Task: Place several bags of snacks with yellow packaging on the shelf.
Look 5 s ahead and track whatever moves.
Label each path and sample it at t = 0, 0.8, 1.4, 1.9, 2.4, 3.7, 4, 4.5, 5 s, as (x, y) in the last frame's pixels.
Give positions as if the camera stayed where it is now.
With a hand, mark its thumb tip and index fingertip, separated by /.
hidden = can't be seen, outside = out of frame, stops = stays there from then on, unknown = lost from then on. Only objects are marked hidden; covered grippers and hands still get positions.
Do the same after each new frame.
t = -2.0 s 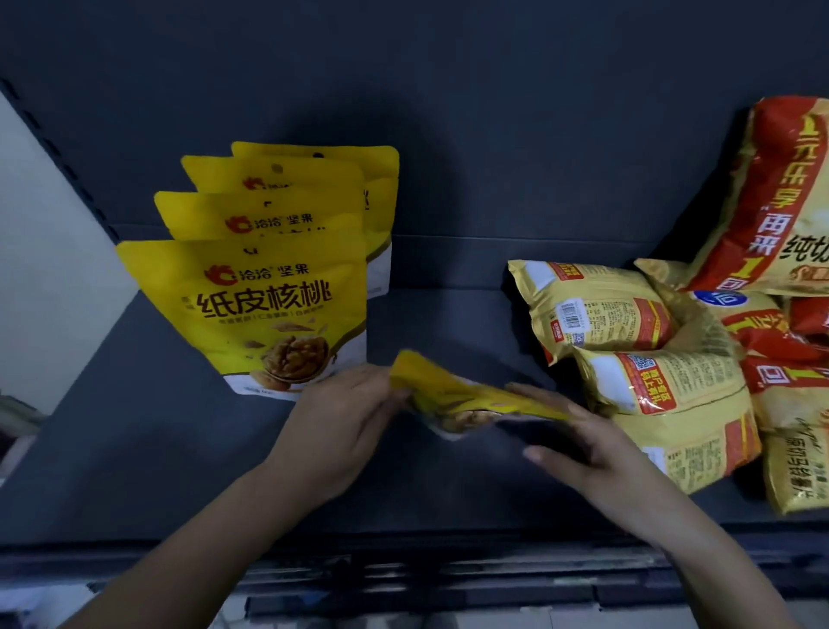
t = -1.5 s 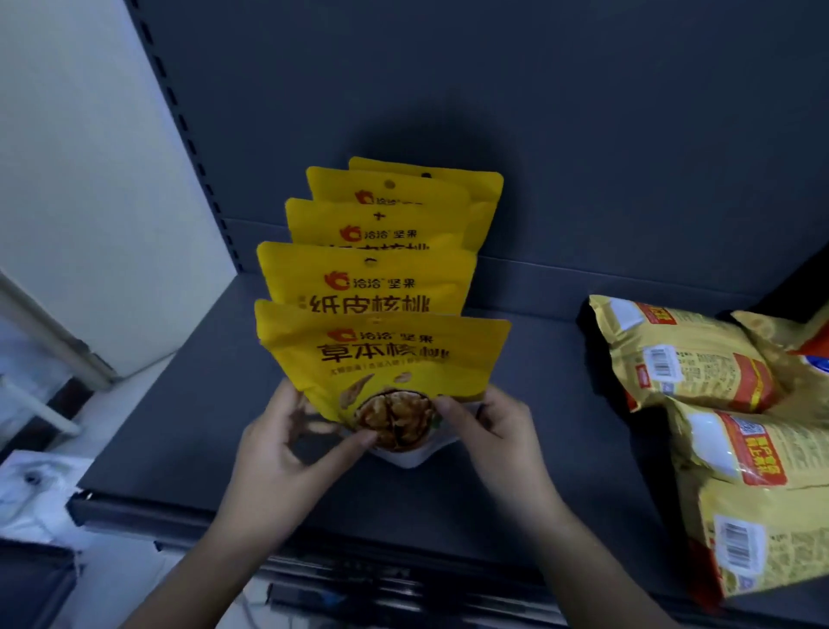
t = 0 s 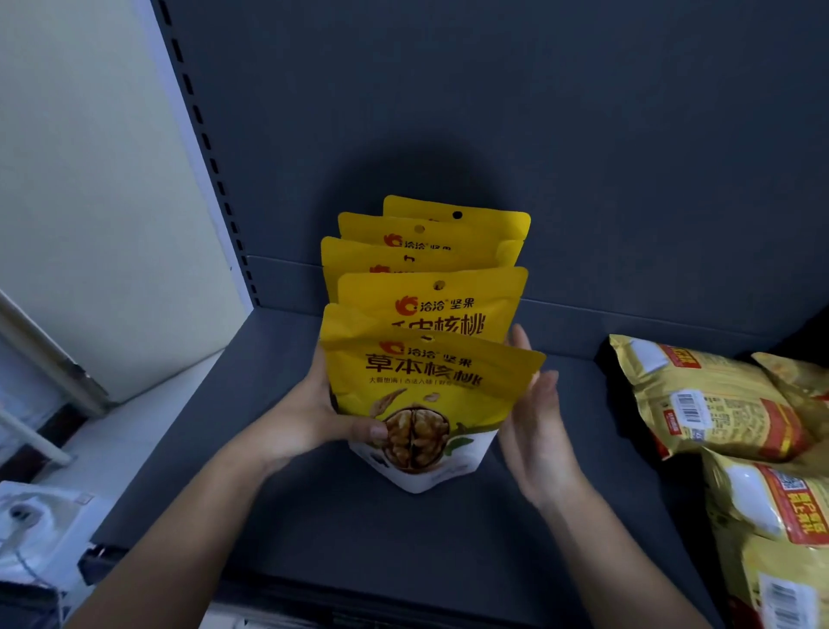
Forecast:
yellow herbal walnut pouch: (421, 399) (443, 411) (440, 415) (431, 418) (430, 415) (413, 394) (414, 405) (409, 418) (407, 428)
row of yellow walnut pouches: (427, 279) (454, 280) (440, 282) (446, 292) (445, 286) (435, 279) (438, 282) (437, 289) (445, 302)
left hand: (389, 444)/(368, 335) (405, 427)/(391, 326) (402, 421)/(391, 327) (412, 442)/(386, 339) (421, 466)/(378, 361) (404, 474)/(379, 383) (400, 499)/(365, 379) (407, 512)/(365, 390) (355, 459)/(327, 405)
right hand: (524, 360)/(501, 319) (545, 312)/(500, 306) (498, 310)/(473, 317) (532, 343)/(484, 334) (467, 492)/(496, 378) (453, 441)/(488, 386) (447, 470)/(490, 403) (423, 487)/(472, 409) (472, 474)/(478, 444)

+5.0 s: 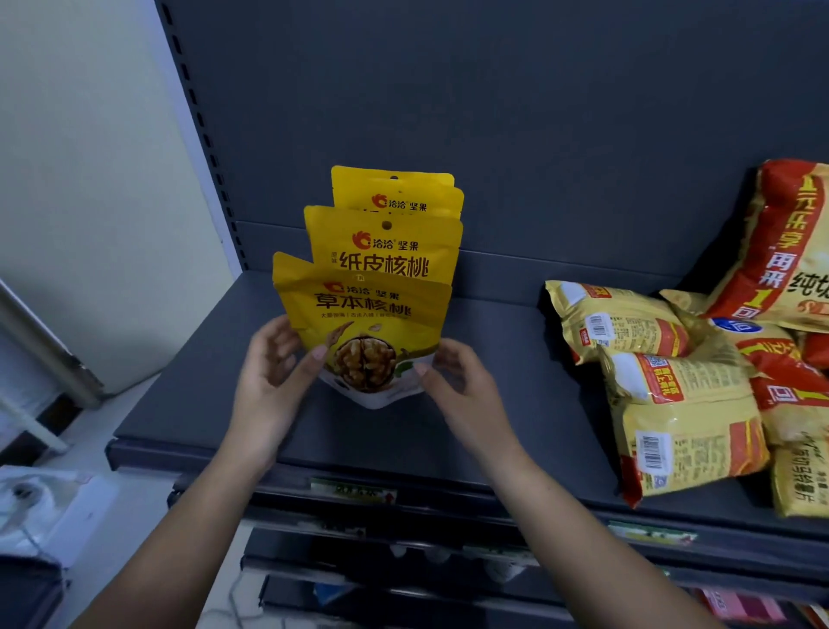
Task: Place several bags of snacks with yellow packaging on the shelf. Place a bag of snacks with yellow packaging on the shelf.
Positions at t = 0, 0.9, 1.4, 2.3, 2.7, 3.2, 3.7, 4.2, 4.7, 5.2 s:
yellow Copico chip bag: (619, 324) (619, 324) (619, 324) (619, 324) (612, 314) (606, 302) (609, 292) (597, 271) (571, 244) (589, 264)
left hand: (324, 350)/(303, 315) (268, 285)/(252, 279) (547, 403)/(540, 358) (596, 357)/(592, 315) (563, 354)/(567, 308) (586, 322)/(580, 271) (599, 333)/(549, 286) (596, 307)/(539, 271) (578, 269)/(517, 243) (580, 268)/(525, 201)
right hand: (415, 362)/(420, 339) (442, 302)/(444, 293) (564, 370)/(571, 331) (679, 355)/(680, 332) (631, 332)/(644, 298) (611, 352)/(621, 262) (625, 304)/(603, 278) (608, 280)/(610, 247) (636, 239)/(690, 222) (578, 293)/(589, 244)

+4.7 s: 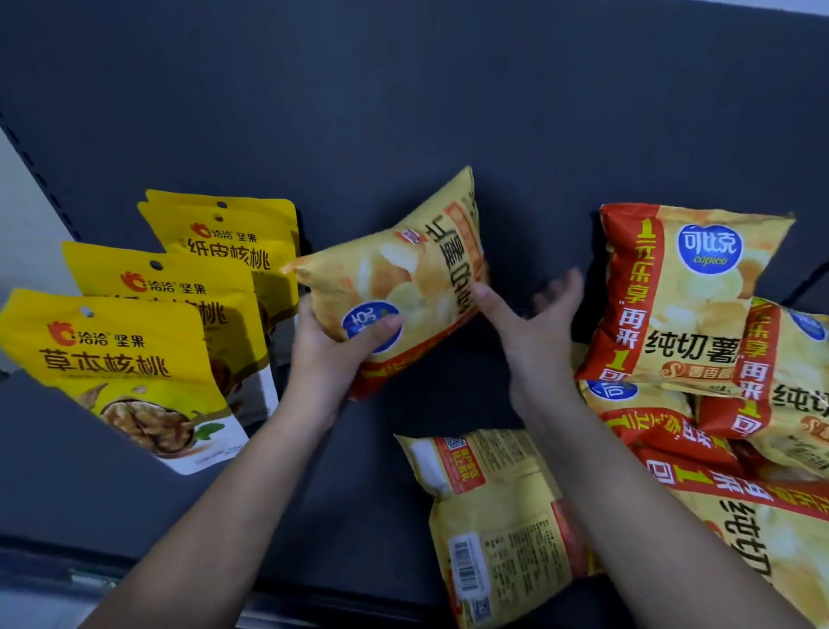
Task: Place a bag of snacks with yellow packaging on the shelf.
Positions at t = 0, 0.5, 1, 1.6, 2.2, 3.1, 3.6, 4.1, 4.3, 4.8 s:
yellow Copico chip bag: (399, 288) (423, 312) (425, 309) (414, 310) (404, 270) stops
yellow Copico chip bag: (499, 525) (499, 525) (499, 525) (499, 525) (497, 521) (454, 470) (468, 470) (400, 347) (405, 363) (400, 364)
left hand: (403, 319)/(354, 282) (413, 316)/(347, 235) (417, 345)/(383, 288) (417, 342)/(375, 300) (453, 438)/(439, 427) (437, 545)/(468, 503) (437, 489)/(392, 397) (399, 401)/(358, 346) (388, 413)/(357, 362) (387, 419)/(352, 362)
right hand: (475, 284)/(559, 260) (420, 343)/(449, 282) (419, 323)/(433, 298) (438, 318)/(466, 282) (500, 496)/(525, 401) (504, 459)/(482, 448) (488, 463)/(504, 437) (418, 366)/(431, 329) (414, 387)/(426, 354) (426, 400)/(450, 363)

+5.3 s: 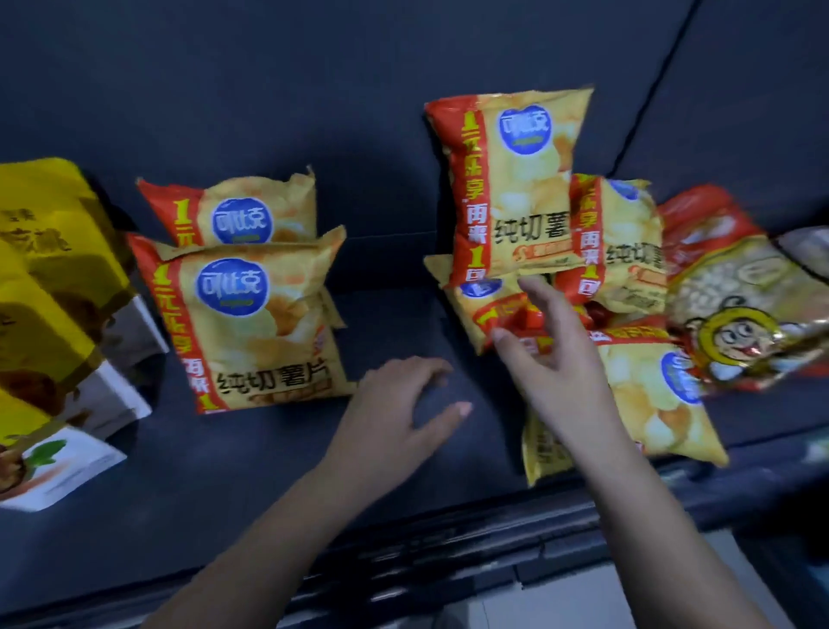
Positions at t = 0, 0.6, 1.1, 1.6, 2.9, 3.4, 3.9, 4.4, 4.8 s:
yellow Copico chip bag: (635, 402) (601, 396) (596, 377) (441, 340) (241, 388) (216, 398) stops
yellow Copico chip bag: (512, 184) (512, 184) (512, 184) (512, 184) (512, 184) (512, 184) (516, 178) (521, 189) (539, 210)
left hand: (479, 404)/(458, 372) (631, 394)/(602, 313) (636, 379)/(603, 333) (459, 409)/(376, 328) (183, 339)/(40, 280) (458, 375)/(461, 314) (516, 266)/(483, 235) (507, 253)/(480, 239) (520, 293)/(489, 267)
right hand: (490, 329)/(507, 280) (681, 389)/(685, 382) (675, 364)/(691, 325) (507, 312)/(530, 248) (243, 422)/(323, 315) (471, 342)/(490, 296) (535, 283)/(567, 238) (513, 234)/(522, 210) (524, 274)/(536, 232)

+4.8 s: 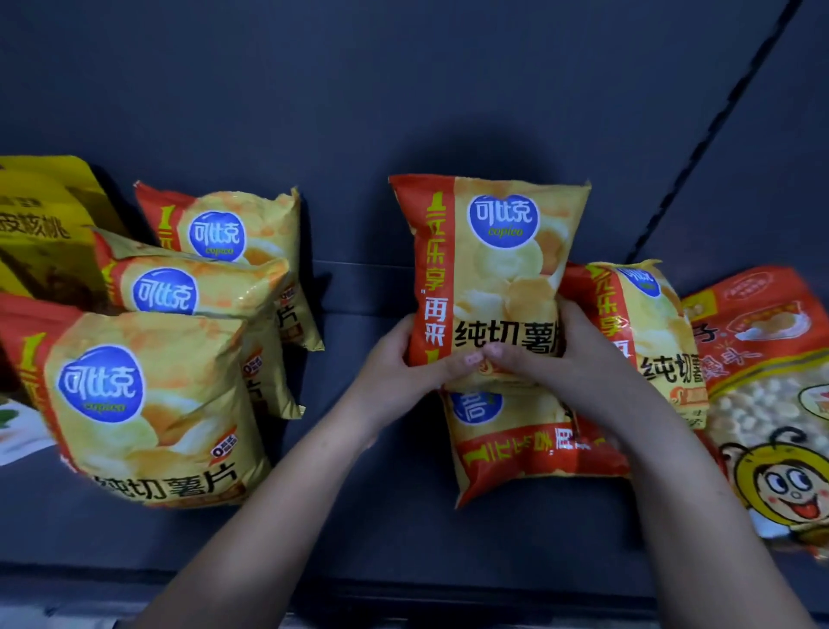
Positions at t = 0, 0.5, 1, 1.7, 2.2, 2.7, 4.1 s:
yellow Copico chip bag: (492, 279) (384, 247) (403, 275) (403, 247) stops
yellow Copico chip bag: (525, 434) (525, 434) (525, 434) (498, 417) (473, 392) (455, 372) (378, 315)
left hand: (476, 363)/(462, 324) (382, 314)/(348, 253) (399, 307)/(372, 284) (474, 385)/(433, 369) (474, 401)/(445, 350) (435, 352)/(406, 248) (332, 402)/(323, 362)
right hand: (485, 342)/(520, 295) (390, 305)/(422, 249) (403, 324)/(438, 284) (499, 369)/(512, 324) (487, 393)/(515, 314) (456, 411)/(474, 319) (498, 379)/(504, 353)

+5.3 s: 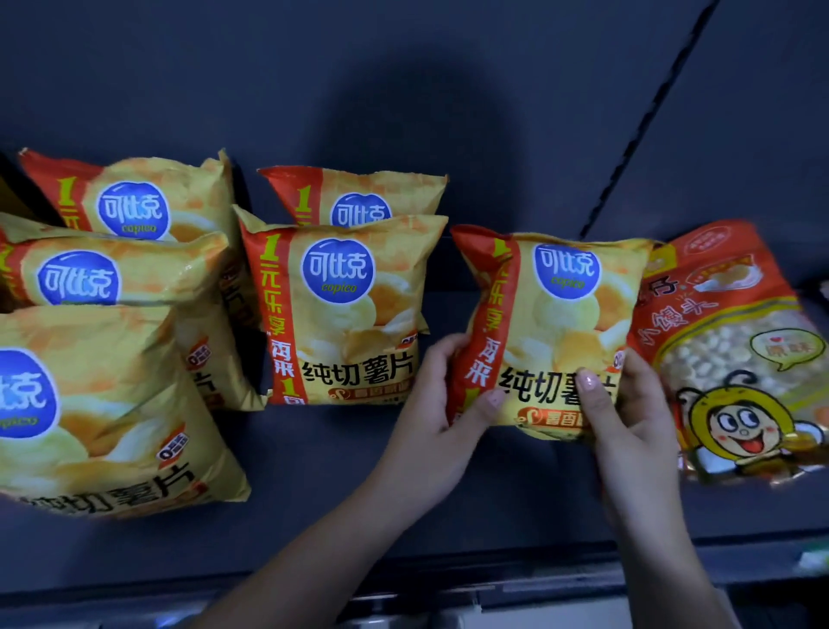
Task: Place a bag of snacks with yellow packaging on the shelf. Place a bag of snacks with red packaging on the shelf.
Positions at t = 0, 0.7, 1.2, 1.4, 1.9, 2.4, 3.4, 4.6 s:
yellow Copico chip bag: (551, 331) (347, 403) (344, 408) (333, 411) (322, 410) stops
red snack bag with cow cartoon: (647, 416) (647, 416) (647, 416) (647, 416) (647, 416) (618, 370) (630, 365) (544, 221)
left hand: (505, 387)/(482, 335) (321, 470)/(275, 381) (308, 467)/(244, 371) (292, 480)/(207, 388) (510, 512)/(528, 439) (637, 413)/(602, 376) (628, 350)/(630, 339) (520, 306)/(493, 226)
right hand: (586, 373)/(596, 338) (374, 453)/(406, 382) (370, 464)/(399, 394) (377, 463)/(411, 391) (514, 474)/(538, 408) (628, 411)/(623, 369) (636, 345)/(635, 325) (553, 314)/(567, 280)

